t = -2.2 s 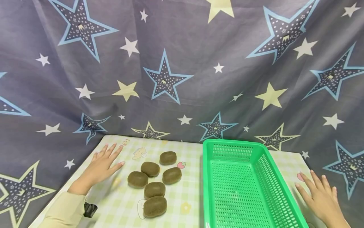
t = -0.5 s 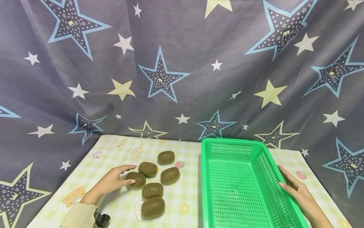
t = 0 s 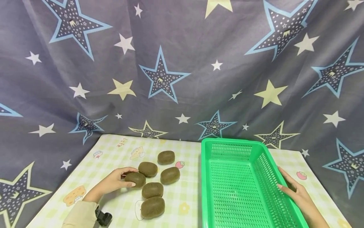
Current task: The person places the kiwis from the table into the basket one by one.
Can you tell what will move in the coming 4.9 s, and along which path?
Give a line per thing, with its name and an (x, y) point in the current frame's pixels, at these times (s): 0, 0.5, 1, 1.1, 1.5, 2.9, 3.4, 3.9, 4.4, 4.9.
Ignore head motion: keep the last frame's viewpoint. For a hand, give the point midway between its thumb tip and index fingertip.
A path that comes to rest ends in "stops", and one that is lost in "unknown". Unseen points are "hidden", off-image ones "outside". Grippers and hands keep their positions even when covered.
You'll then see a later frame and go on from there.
brown kiwi: (135, 180) (134, 180) (134, 181) (134, 179) (138, 176) (177, 169) (193, 171) (209, 173) (249, 187) (249, 187)
left hand: (134, 176) (133, 177) (133, 178) (132, 177) (136, 174) (175, 166) (192, 169) (209, 171) (209, 168) (188, 164)

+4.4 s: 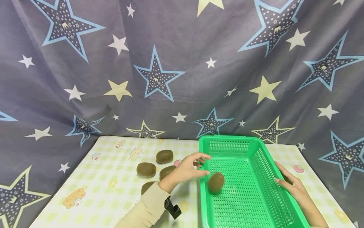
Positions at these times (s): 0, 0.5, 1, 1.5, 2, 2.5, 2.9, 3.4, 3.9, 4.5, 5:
brown kiwi: (146, 170) (146, 170) (146, 170) (146, 170) (146, 170) (146, 170) (146, 171) (145, 171) (146, 171) (148, 169) (157, 168)
left hand: (206, 165) (185, 162) (165, 161) (153, 163) (147, 161) (145, 162) (145, 164) (145, 168) (145, 169) (148, 167) (156, 165)

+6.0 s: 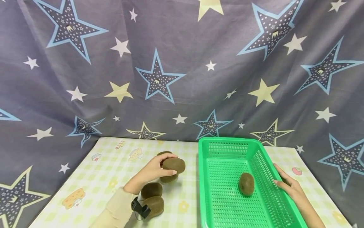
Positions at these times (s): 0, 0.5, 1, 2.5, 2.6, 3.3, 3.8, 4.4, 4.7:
brown kiwi: (173, 166) (182, 166) (196, 168) (226, 187) stops
left hand: (173, 163) (182, 164) (196, 167) (199, 166) (197, 166) (171, 167) (159, 172) (149, 177) (148, 179)

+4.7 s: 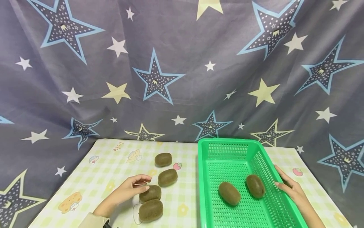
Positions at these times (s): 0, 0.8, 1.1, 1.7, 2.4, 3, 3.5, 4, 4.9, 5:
brown kiwi: (151, 193) (151, 193) (151, 193) (151, 193) (151, 189) (157, 186) (163, 185) (171, 181) (189, 178) (191, 178)
left hand: (146, 182) (148, 187) (148, 188) (148, 188) (149, 183) (154, 180) (160, 179) (168, 175) (186, 173) (188, 173)

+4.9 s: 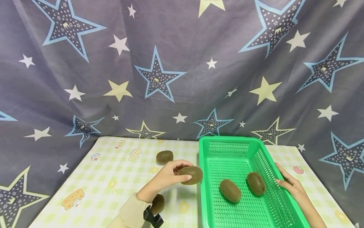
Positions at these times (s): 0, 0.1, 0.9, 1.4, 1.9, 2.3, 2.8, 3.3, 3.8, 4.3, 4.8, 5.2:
brown kiwi: (191, 175) (193, 175) (207, 176) (211, 175) (224, 218) stops
left hand: (187, 170) (189, 170) (203, 171) (207, 170) (202, 170) (189, 173) (174, 178) (161, 183) (155, 189) (155, 196) (155, 199) (156, 199)

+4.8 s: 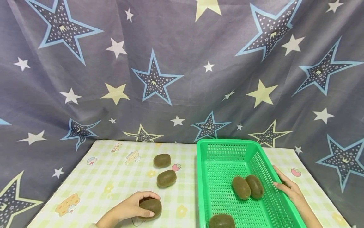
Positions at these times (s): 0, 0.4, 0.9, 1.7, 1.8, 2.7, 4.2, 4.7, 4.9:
brown kiwi: (150, 209) (151, 209) (157, 206) (168, 201) (169, 198) (188, 183) (213, 184) (245, 208) (245, 208)
left hand: (152, 204) (154, 203) (158, 202) (170, 197) (171, 195) (191, 180) (215, 179) (205, 175) (197, 174)

